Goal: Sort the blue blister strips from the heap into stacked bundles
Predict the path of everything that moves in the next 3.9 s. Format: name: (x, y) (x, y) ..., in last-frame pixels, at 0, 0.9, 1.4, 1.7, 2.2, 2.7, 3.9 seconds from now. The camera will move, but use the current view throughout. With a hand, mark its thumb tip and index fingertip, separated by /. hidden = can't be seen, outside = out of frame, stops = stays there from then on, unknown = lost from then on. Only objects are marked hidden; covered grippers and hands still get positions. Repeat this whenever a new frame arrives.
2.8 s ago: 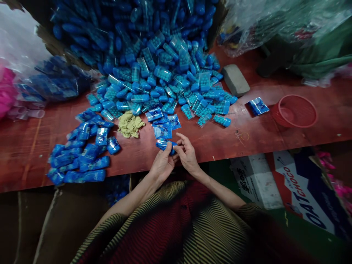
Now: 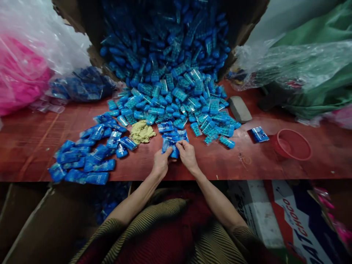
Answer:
teal-blue blister pack: (227, 142) (227, 142) (227, 142) (227, 142) (227, 142) (225, 139) (189, 155)
right hand: (177, 142)/(174, 145) (174, 143)/(173, 148) (176, 148)/(174, 140) (184, 142)/(182, 136) (177, 143)/(178, 150) (224, 142)/(226, 137) (187, 160)/(185, 149)

